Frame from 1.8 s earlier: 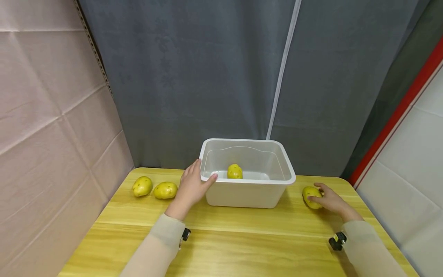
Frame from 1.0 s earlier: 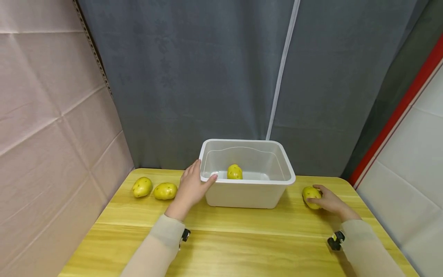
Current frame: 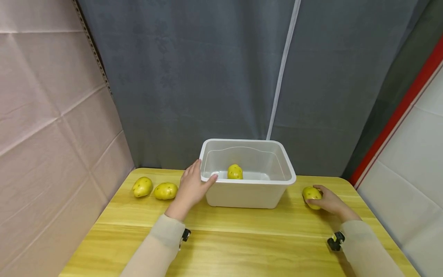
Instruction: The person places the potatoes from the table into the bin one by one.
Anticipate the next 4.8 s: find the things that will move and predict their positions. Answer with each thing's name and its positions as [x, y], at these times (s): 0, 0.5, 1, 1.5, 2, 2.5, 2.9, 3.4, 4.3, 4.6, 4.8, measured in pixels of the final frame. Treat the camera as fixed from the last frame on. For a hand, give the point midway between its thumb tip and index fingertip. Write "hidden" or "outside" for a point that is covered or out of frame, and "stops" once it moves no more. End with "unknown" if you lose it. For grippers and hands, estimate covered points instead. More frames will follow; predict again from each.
yellow potato: [313, 198] [314, 198] [315, 199] [318, 199] [318, 198] [321, 197] [324, 196] [328, 196] [335, 190] [336, 189] [336, 186]
right hand: [313, 195] [314, 196] [316, 196] [317, 196] [318, 195] [320, 195] [323, 194] [327, 193] [334, 187] stops

